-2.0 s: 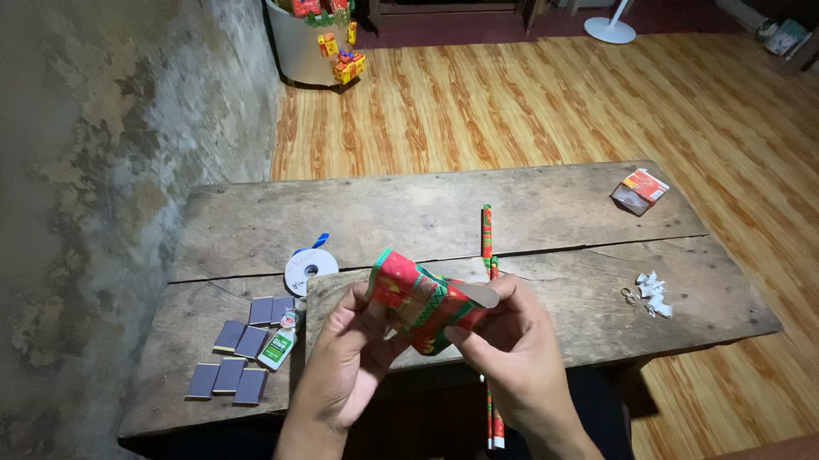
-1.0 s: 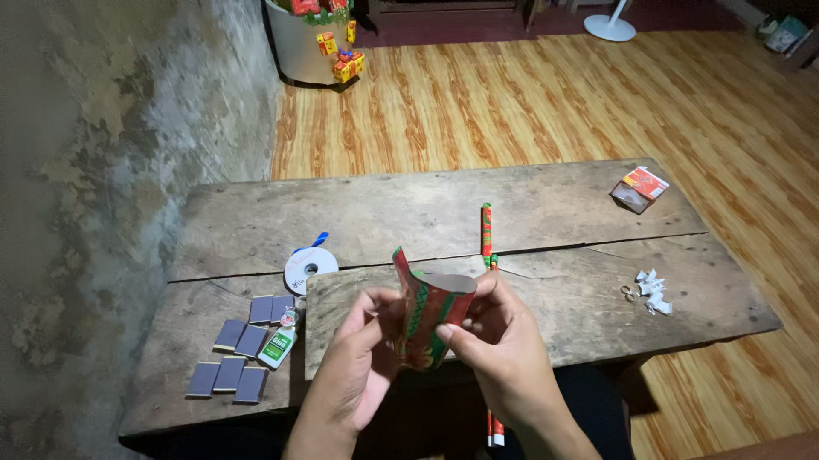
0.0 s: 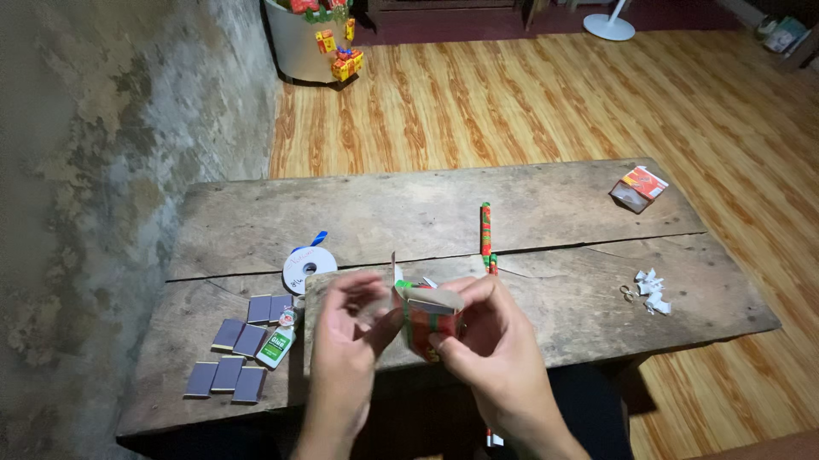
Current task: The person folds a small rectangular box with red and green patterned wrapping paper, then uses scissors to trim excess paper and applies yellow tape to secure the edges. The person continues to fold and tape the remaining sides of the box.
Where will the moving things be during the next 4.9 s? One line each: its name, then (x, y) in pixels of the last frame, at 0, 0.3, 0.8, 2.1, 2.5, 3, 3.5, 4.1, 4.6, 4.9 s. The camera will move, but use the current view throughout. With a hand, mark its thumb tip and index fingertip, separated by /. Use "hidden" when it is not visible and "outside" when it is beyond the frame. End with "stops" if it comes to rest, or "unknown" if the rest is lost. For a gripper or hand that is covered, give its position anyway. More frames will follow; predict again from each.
small box in red and green wrapping paper: (429, 319) (424, 307) (412, 303) (447, 318) (455, 317) (441, 320) stops
left hand: (398, 313)/(378, 285) (410, 339)/(399, 311) (405, 324)/(409, 309) (423, 340)/(383, 304) (431, 353)/(435, 289) (425, 332)/(413, 310) (424, 338)/(411, 313) (427, 338)/(421, 306) (429, 334)/(423, 283) (424, 333)/(422, 295)
right hand: (437, 341)/(456, 310) (435, 338)/(448, 308) (411, 333)/(413, 326) (456, 336)/(451, 307) (461, 332)/(456, 304) (453, 336)/(447, 309) (475, 301)/(457, 311) (470, 315)/(458, 304) stops

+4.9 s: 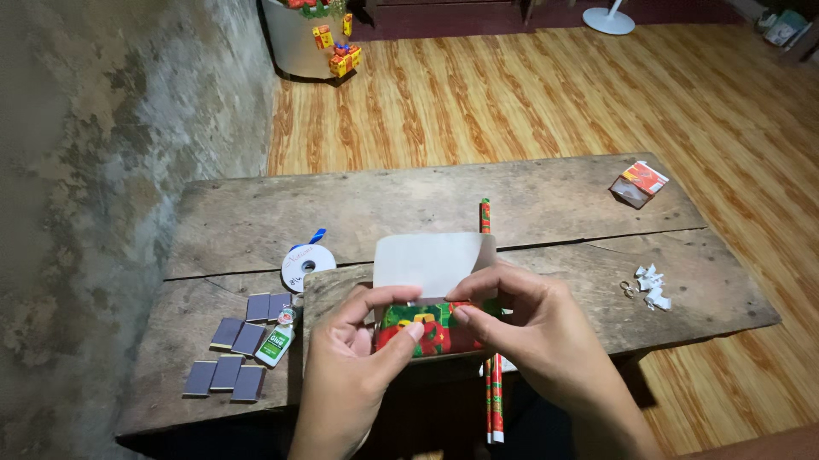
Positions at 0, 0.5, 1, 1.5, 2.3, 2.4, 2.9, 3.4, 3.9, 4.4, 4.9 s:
small box in red and green wrapping paper: (433, 319) (434, 325) (434, 325) (436, 324) (432, 331) (432, 330) (435, 332) (435, 328) (443, 332) (451, 339) (456, 342)
left hand: (421, 332)/(419, 294) (424, 331)/(416, 315) (424, 329)/(425, 311) (422, 325)/(425, 310) (409, 329)/(409, 304) (407, 329)/(403, 304) (411, 316)/(406, 304) (406, 326)/(398, 311) (404, 336)/(411, 315) (412, 333)/(417, 331) (389, 339)/(411, 335)
right hand: (462, 313)/(454, 304) (463, 318)/(456, 312) (462, 317)/(458, 313) (461, 313)/(452, 287) (458, 305)/(452, 294) (459, 302)/(455, 296) (457, 303)/(453, 293) (457, 309)/(457, 292) (472, 321)/(465, 306) (486, 339)/(472, 323) (511, 324)/(475, 322)

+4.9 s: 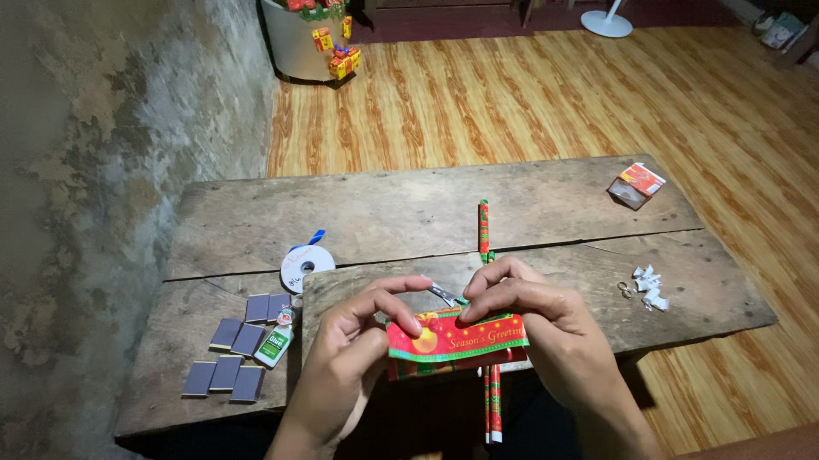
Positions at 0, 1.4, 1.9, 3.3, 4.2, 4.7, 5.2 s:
small box in red and green wrapping paper: (454, 341) (444, 305) (431, 306) (411, 322) (405, 322) (405, 318) (406, 311)
left hand: (388, 339)/(409, 335) (432, 347)/(422, 294) (439, 344)/(442, 319) (423, 354)/(407, 299) (426, 353)/(409, 303) (416, 349)/(397, 288) (392, 324)/(393, 280)
right hand: (509, 324)/(473, 322) (467, 310)/(479, 293) (453, 322)/(444, 284) (442, 360)/(429, 303) (431, 353)/(430, 329) (434, 357)/(422, 328) (434, 344)/(433, 331)

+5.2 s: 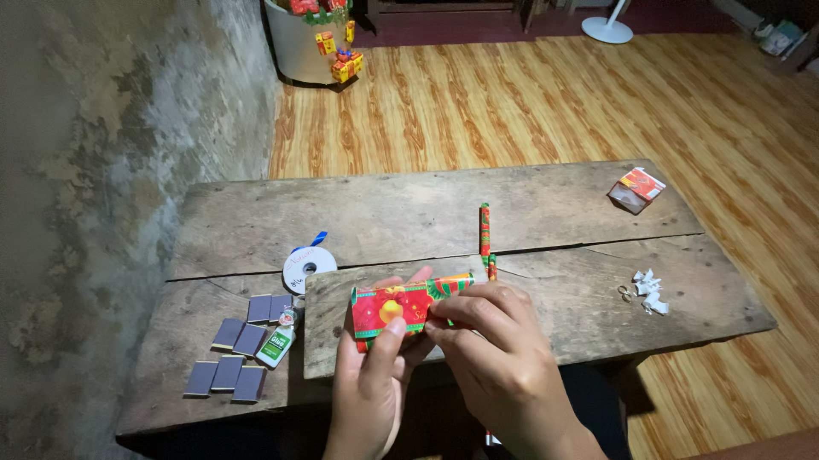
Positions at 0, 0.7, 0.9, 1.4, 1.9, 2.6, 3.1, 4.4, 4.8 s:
small box in red and green wrapping paper: (409, 310) (420, 316) (424, 316) (422, 316) (421, 314) (397, 312) (400, 318) (405, 330) (412, 329)
green-handled scissors: (433, 284) (433, 284) (433, 284) (433, 284) (433, 284) (433, 284) (445, 299) (461, 308) (449, 302)
left hand: (394, 323)/(396, 280) (407, 325)/(404, 286) (405, 326)/(402, 287) (409, 328)/(391, 286) (408, 326)/(408, 305) (384, 323)/(383, 309) (390, 325)/(389, 321) (403, 348)/(399, 321) (405, 347)/(404, 334)
right hand: (437, 343)/(436, 330) (439, 338)/(450, 322) (491, 306)/(500, 263) (443, 315)/(441, 306) (447, 313)/(442, 302) (479, 296)/(479, 281) (452, 316)/(455, 294) (419, 345)/(416, 337) (454, 319)/(454, 299)

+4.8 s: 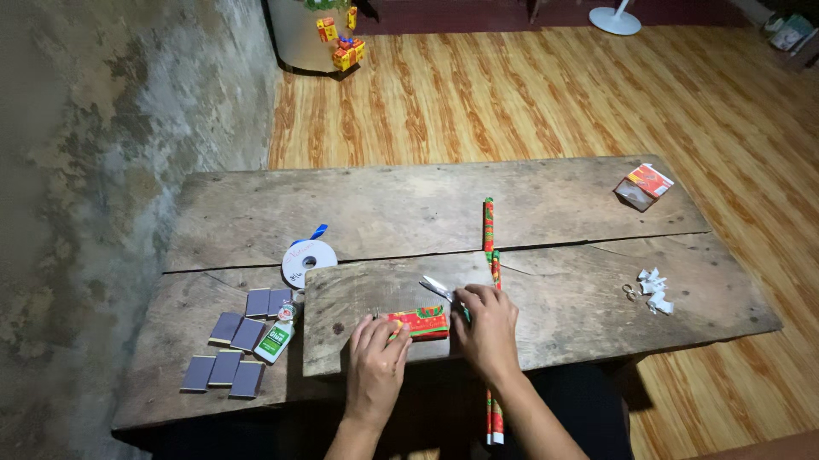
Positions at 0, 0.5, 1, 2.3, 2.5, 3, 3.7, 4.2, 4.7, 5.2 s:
small box in red and green wrapping paper: (416, 325) (405, 323) (399, 321) (396, 329) stops
green-handled scissors: (453, 298) (430, 311) (405, 316) (403, 314) (404, 315) (402, 317) (431, 337) stops
small roll of yellow tape: (285, 312) (285, 312) (285, 312) (292, 308) (277, 300) (379, 303) (413, 307) (431, 306) (425, 312) (425, 321)
clear plastic tape wrapper: hidden hidden hidden hidden (279, 297) (376, 302) (418, 309) (430, 311) (429, 315) (427, 329)
left hand: (408, 342)/(407, 329) (401, 361)/(405, 328) (393, 358)/(399, 330) (286, 319)/(292, 309) (281, 310)/(276, 307) (371, 304)/(366, 293) (413, 319)/(408, 302) (424, 322)/(419, 298) (420, 325)/(418, 303) (419, 332)/(415, 313)
right hand: (458, 314)/(458, 294) (430, 323)/(435, 307) (412, 338)/(414, 324) (411, 334)/(412, 328) (411, 334)/(414, 328) (411, 334)/(414, 326) (436, 324)/(436, 303) (444, 322)/(452, 310) (445, 323)/(446, 303) (443, 339)/(442, 323)

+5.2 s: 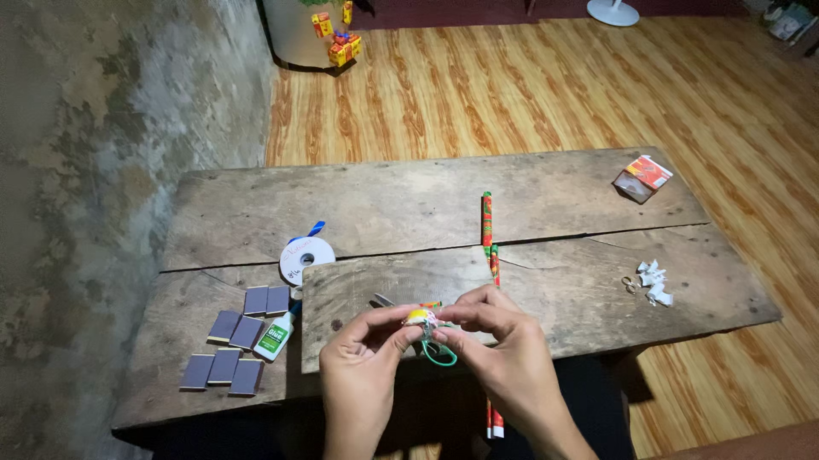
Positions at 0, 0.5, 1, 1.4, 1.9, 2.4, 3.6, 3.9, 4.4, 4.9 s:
small roll of yellow tape: (421, 317) (427, 322) (441, 320) (444, 301) (437, 306) (439, 299) (444, 315) (445, 320) (438, 328) (441, 331)
clear plastic tape wrapper: (425, 325) (418, 331) (380, 319) (342, 418) hidden hidden hidden hidden hidden hidden
left hand: (417, 328)/(413, 309) (406, 331)/(403, 321) (368, 319)/(373, 314) (336, 413)/(340, 409) (289, 360)/(278, 348) (389, 309)/(391, 284) (435, 319)/(446, 293) (431, 331)/(442, 294) (417, 326)/(432, 308) (406, 324)/(428, 316)
right hand: (441, 335)/(439, 318) (437, 338)/(443, 327) (453, 325)/(457, 313) (457, 305)/(460, 297) (448, 307)/(452, 297) (459, 308)/(458, 290) (467, 332)/(475, 315) (463, 342)/(484, 321) stops

